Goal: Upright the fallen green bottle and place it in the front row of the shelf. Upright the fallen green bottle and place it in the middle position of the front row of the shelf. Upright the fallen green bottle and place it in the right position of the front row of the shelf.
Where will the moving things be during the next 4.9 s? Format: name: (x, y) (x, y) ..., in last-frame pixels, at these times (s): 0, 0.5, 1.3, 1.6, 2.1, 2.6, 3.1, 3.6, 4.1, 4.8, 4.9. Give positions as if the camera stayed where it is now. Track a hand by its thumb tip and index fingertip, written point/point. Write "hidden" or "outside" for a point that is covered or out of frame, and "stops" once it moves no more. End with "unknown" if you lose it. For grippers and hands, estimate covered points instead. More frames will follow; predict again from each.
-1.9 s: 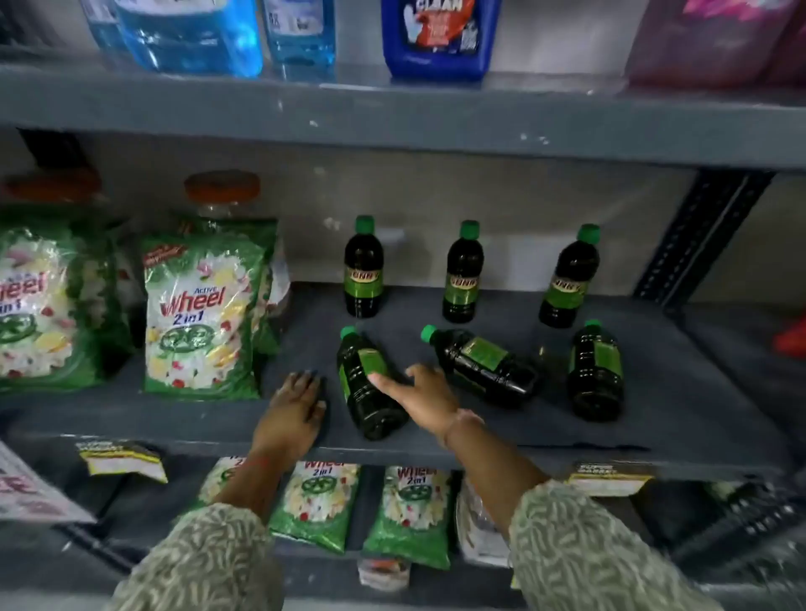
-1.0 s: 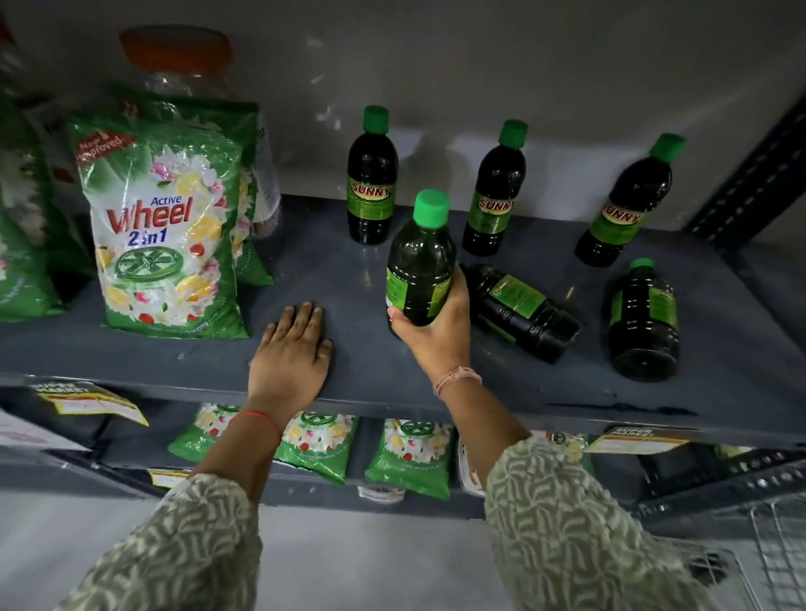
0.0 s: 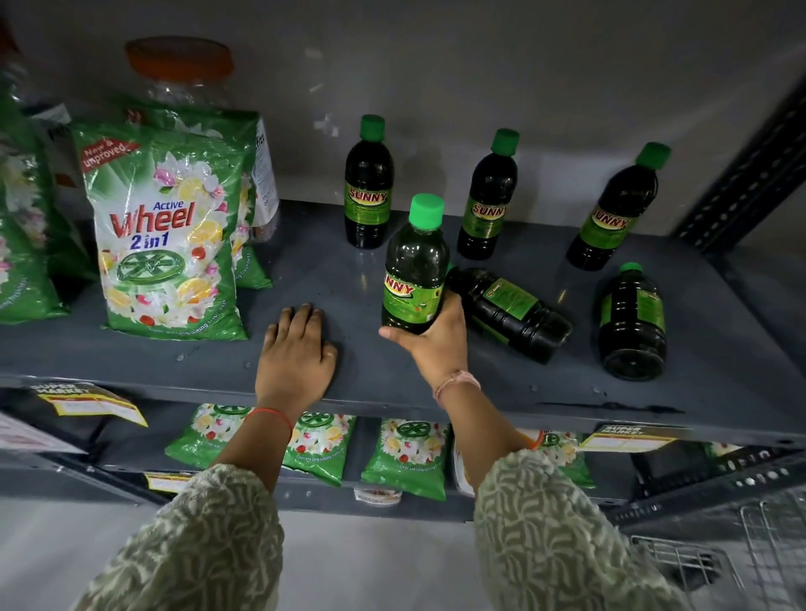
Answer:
dark bottle with green cap and label: (416, 268) (413, 271) (413, 324) stops
dark bottle with green cap and label: (510, 311) (510, 311) (510, 311) (497, 304) (508, 272) (504, 275) (499, 271) (505, 322) (511, 335) stops
dark bottle with green cap and label: (632, 322) (632, 322) (632, 322) (632, 322) (632, 322) (632, 322) (632, 322) (632, 322) (632, 322) (607, 278) (608, 277)
left hand: (324, 341)/(315, 309) (326, 340)/(314, 309) (337, 336)/(328, 303) (349, 333)/(340, 300) (349, 334)/(339, 302) (349, 334)/(339, 302) (349, 333)/(339, 300) (348, 334)/(338, 303) (349, 341)/(338, 309) stops
right hand: (378, 330)/(424, 294) (385, 339)/(419, 296) (406, 391)/(454, 327) (477, 332)/(514, 295) (460, 301)/(513, 284) (484, 333)/(514, 297) (467, 333)/(509, 295) (479, 386)/(506, 341) (614, 311)/(673, 310) (553, 317)/(618, 297) (554, 323)/(610, 298)

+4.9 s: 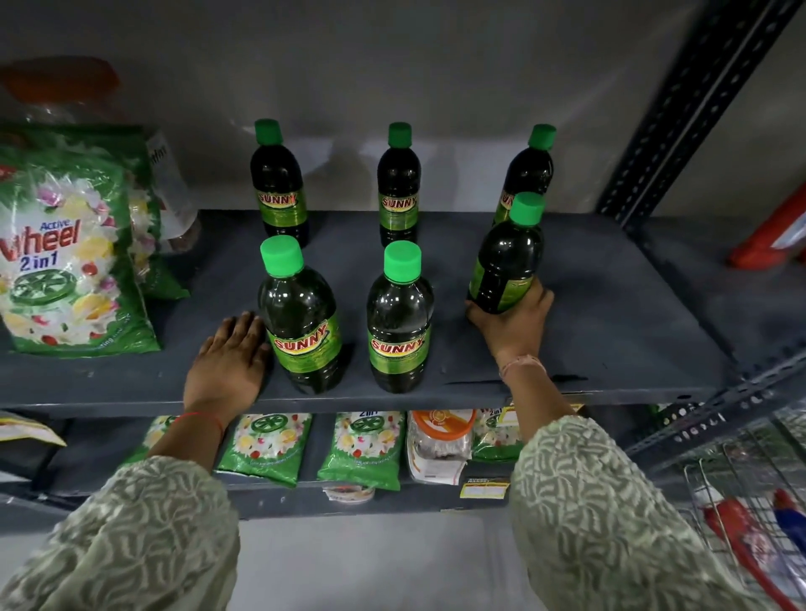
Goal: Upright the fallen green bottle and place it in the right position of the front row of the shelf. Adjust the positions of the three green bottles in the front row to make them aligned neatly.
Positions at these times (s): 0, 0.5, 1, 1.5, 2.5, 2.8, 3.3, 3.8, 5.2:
dark bottle with green cap and label: (300, 319) (300, 319) (300, 319) (300, 319) (300, 319) (300, 319) (300, 319) (300, 319) (239, 315)
dark bottle with green cap and label: (399, 320) (399, 320) (399, 320) (399, 320) (399, 320) (399, 320) (399, 320) (396, 318) (427, 315)
dark bottle with green cap and label: (508, 257) (497, 260) (491, 255) (487, 257) (485, 263) (487, 266) (493, 321) (524, 321) (605, 327)
left hand: (261, 345)/(257, 313) (263, 345)/(259, 312) (262, 344)/(258, 314) (264, 344)/(258, 312) (264, 343)/(258, 311) (264, 343)/(257, 313) (230, 355)/(233, 355) (421, 383)/(375, 350) (287, 371)/(245, 350)
right hand: (464, 306)/(516, 277) (458, 315)/(506, 285) (449, 315)/(504, 277) (481, 318)/(490, 279) (447, 328)/(520, 282) (453, 324)/(486, 297) (448, 388)/(508, 336) (480, 380)/(521, 348) (397, 385)/(427, 343)

